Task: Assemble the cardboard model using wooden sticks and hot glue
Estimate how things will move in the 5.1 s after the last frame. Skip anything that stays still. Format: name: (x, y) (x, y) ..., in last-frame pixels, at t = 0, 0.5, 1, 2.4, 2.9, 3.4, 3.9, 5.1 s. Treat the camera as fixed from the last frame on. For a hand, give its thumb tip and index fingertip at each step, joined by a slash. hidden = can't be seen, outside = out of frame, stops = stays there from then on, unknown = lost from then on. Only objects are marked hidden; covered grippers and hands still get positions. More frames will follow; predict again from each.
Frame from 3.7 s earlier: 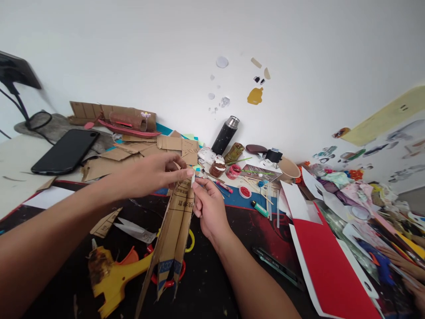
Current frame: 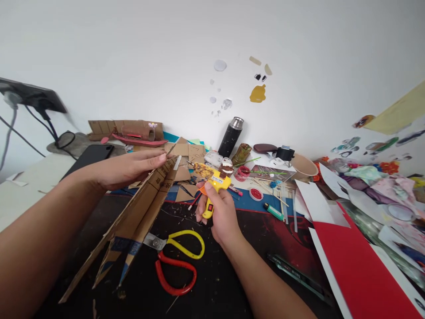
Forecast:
folded cardboard boat hull model: (135, 217) (135, 222) (133, 225) (134, 226) (134, 227) stops
left hand: (172, 156)/(184, 157) (177, 162)/(186, 157) (176, 163)/(184, 157) (178, 166)/(185, 161) (179, 166)/(186, 161) (179, 165)/(186, 161) (179, 170)/(184, 168) (178, 169)/(185, 160)
right hand: (207, 179)/(196, 187) (199, 184)/(194, 200) (197, 187)/(200, 216) stops

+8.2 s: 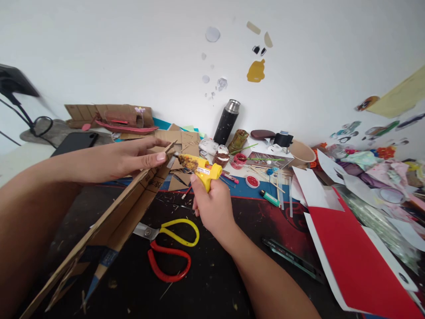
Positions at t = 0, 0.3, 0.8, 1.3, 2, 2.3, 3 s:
folded cardboard boat hull model: (120, 222) (120, 222) (120, 221) (121, 219) (123, 216) (129, 208) hidden
yellow hot glue gun: (201, 170) (201, 170) (200, 172) (197, 173) (195, 174) (208, 171) (134, 238)
left hand: (168, 156)/(178, 151) (168, 157)/(177, 151) (167, 156)/(177, 149) (167, 155)/(176, 148) (164, 151)/(172, 145) (162, 145)/(165, 133) unknown
right hand: (190, 174)/(195, 203) (190, 174)/(195, 204) (188, 176)/(194, 204) (187, 176)/(193, 203) (184, 178)/(192, 205) (193, 168)/(193, 190) (131, 250)/(137, 226)

